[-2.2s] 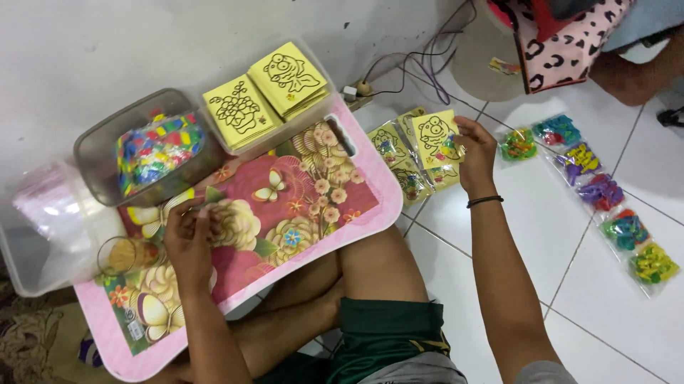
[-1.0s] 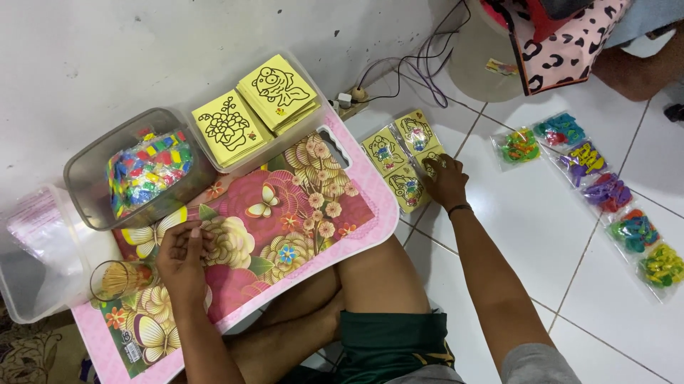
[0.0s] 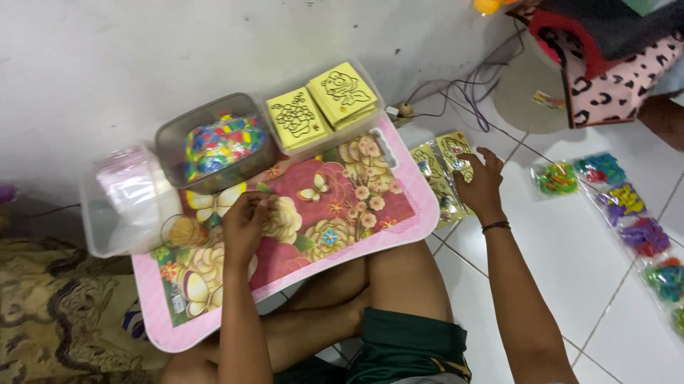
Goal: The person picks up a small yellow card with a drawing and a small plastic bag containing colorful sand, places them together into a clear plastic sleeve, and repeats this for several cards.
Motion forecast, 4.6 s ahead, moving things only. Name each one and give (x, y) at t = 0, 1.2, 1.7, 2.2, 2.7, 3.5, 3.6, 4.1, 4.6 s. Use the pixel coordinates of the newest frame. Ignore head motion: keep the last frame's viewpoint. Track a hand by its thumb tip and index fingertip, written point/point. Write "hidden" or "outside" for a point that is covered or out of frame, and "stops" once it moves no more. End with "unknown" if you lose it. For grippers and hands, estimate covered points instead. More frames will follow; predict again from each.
clear plastic sleeve: hidden hidden hidden (142, 164) (264, 215) (264, 215) (266, 217) (268, 206) (264, 206)
left hand: (264, 201)/(271, 197) (248, 204)/(250, 197) (256, 207)/(252, 192) (251, 203)/(255, 198) (221, 196)/(236, 188) (251, 205)/(259, 204) (247, 203)/(257, 206) stops
right hand: (456, 172)/(457, 158) (140, 186)/(125, 180) (149, 234)/(147, 232) (113, 161)/(120, 159) (296, 206)/(289, 195) (273, 188)/(274, 189) (273, 191)/(274, 187) (286, 171)/(282, 167) (340, 123)/(321, 102)

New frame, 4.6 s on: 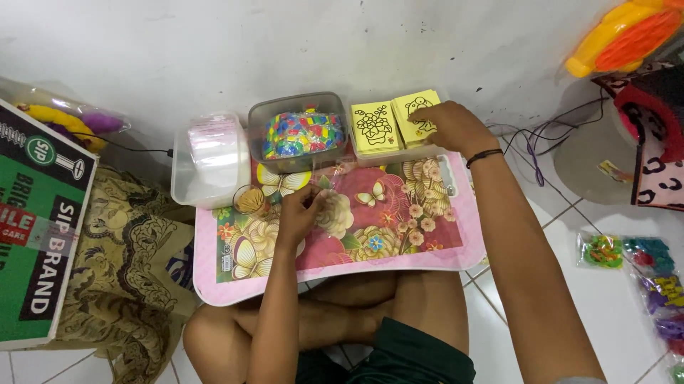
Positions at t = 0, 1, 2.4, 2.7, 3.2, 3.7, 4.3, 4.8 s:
clear plastic sleeve: (336, 197) (336, 213) (323, 211) (324, 207) (349, 193) (353, 193) (345, 195) (340, 185)
yellow card with fish drawing: (419, 115) (363, 155) (366, 205) (367, 193) (355, 191) (340, 194) (331, 196) (325, 187)
left hand: (326, 194)/(328, 201) (334, 202)/(331, 211) (292, 186)/(337, 190) (277, 188)/(323, 186) (330, 201)/(329, 192) (331, 201)/(328, 185) (330, 202)/(325, 187) (327, 195)/(319, 190)
right hand: (426, 143)/(414, 120) (388, 154)/(388, 135) (381, 198)/(371, 190) (394, 195)/(389, 195) (372, 193)/(384, 168) (369, 194)/(373, 185) (364, 197)/(361, 192) (367, 197)/(392, 154)

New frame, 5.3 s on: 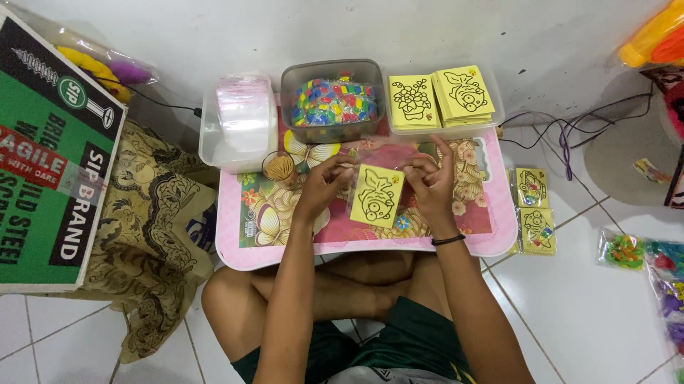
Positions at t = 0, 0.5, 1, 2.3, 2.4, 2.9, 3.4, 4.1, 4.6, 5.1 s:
clear plastic sleeve: (379, 183) (369, 184) (367, 181) (364, 187) (363, 186) (362, 188) (364, 203) (366, 208) stops
yellow card with fish drawing: (377, 195) (369, 194) (367, 192) (361, 194) (361, 193) (361, 195) (360, 211) (360, 217) stops
small packet of colorful sand: hidden hidden hidden hidden hidden (346, 92) (400, 162) (388, 165) (393, 170) (385, 182)
left hand: (352, 173)/(356, 162) (358, 175)/(358, 166) (355, 174)/(356, 165) (350, 172)/(352, 163) (349, 171)/(352, 162) (354, 176)/(353, 162) (361, 194)/(363, 178) (363, 196)/(358, 192) (364, 194)/(358, 193) (361, 187)/(360, 195)
right hand: (407, 168)/(437, 136) (405, 169)/(422, 143) (402, 170)/(407, 154) (307, 95)/(304, 98) (304, 96)/(304, 102) (351, 83)/(347, 81) (413, 149)/(405, 141) (396, 155)/(393, 146) (403, 163)/(398, 154) (393, 175)/(390, 166)

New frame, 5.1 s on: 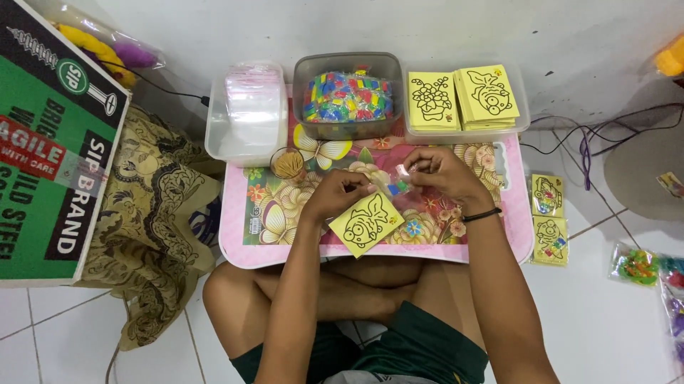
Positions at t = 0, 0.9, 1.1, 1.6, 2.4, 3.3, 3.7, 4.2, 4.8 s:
clear plastic sleeve: (375, 215) (379, 187) (382, 177) (383, 184) (385, 188) stops
yellow card with fish drawing: (366, 223) (366, 190) (370, 176) (370, 182) (372, 186) stops
small packet of colorful sand: (398, 186) (411, 182) (411, 178) (404, 175) (385, 180) (376, 174) (371, 173) stops
left hand: (373, 190)/(371, 198) (317, 152)/(368, 173) (356, 165)/(358, 177) (358, 170)/(355, 182) (371, 182)/(364, 185) (374, 181)/(367, 187) (365, 176)/(362, 187) (366, 176)/(367, 182) (362, 166)/(355, 191)
right hand: (407, 179)/(404, 169) (394, 178)/(397, 168) (396, 168)/(402, 163) (386, 178)/(396, 171) (384, 180)/(389, 181) (388, 179)/(391, 178) (382, 174)/(383, 173) (381, 176)/(388, 174) (382, 175)/(391, 173)

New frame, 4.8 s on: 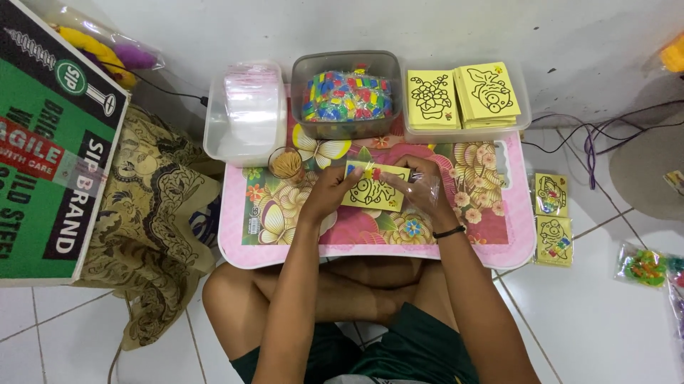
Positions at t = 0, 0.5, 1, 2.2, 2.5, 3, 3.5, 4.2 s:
clear plastic sleeve: (388, 189) (388, 187) (381, 171) (355, 167) (395, 154) (396, 153) (393, 155) (380, 166)
yellow card with fish drawing: (375, 187) (376, 185) (368, 172) (351, 168) (386, 154) (388, 153) (372, 169) (366, 167)
small packet of colorful sand: (366, 172) (367, 171) (354, 159) (340, 157) hidden hidden hidden (351, 155)
wooden toothpick: hidden hidden hidden hidden hidden hidden (290, 153) (467, 162)
left hand: (360, 168)/(353, 193) (357, 171)/(361, 187) (350, 161)/(357, 173) (346, 159)/(354, 168) (341, 161)/(349, 164) (344, 168)/(353, 160) (348, 175)/(360, 159) (348, 155)/(355, 168)
right hand: (380, 176)/(389, 175) (383, 175)/(391, 175) (436, 142)/(417, 157) (334, 166)/(322, 152) (325, 168)/(303, 163) (321, 165)/(303, 165) (300, 156)/(295, 159) (457, 161)/(460, 158)

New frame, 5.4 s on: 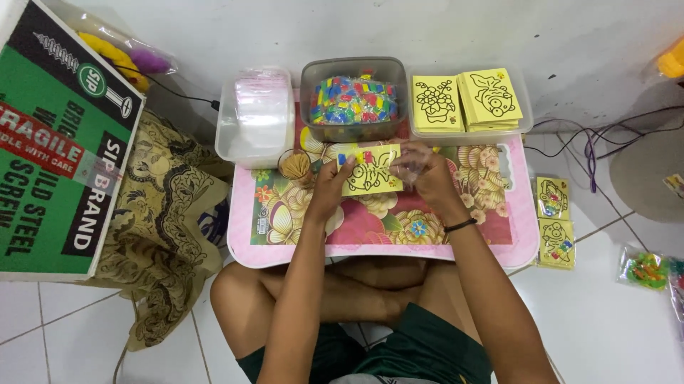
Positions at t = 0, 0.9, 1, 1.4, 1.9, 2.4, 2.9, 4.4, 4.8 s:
clear plastic sleeve: (384, 167) (380, 164) (380, 164) (379, 166) (380, 166) (377, 159) (386, 176) (377, 191) (388, 189)
yellow card with fish drawing: (371, 170) (367, 166) (368, 165) (366, 166) (367, 167) (366, 161) (385, 178) (377, 194) (388, 191)
small packet of colorful sand: (357, 159) (353, 156) (353, 156) (352, 156) (353, 159) (351, 155) (379, 189) (370, 204) (384, 202)
left hand: (350, 158)/(357, 171) (361, 167)/(361, 166) (359, 166)/(360, 164) (358, 167)/(359, 166) (360, 169)/(360, 166) (359, 164)/(360, 162) (364, 167)/(367, 164) (358, 159)/(362, 167) (368, 167)/(366, 171)
right hand: (389, 174)/(392, 165) (434, 148)/(401, 152) (437, 144)/(399, 146) (434, 152)/(394, 153) (431, 167)/(381, 164) (396, 169)/(420, 147) (414, 153)/(438, 131) (395, 166)/(399, 166) (403, 156)/(408, 151)

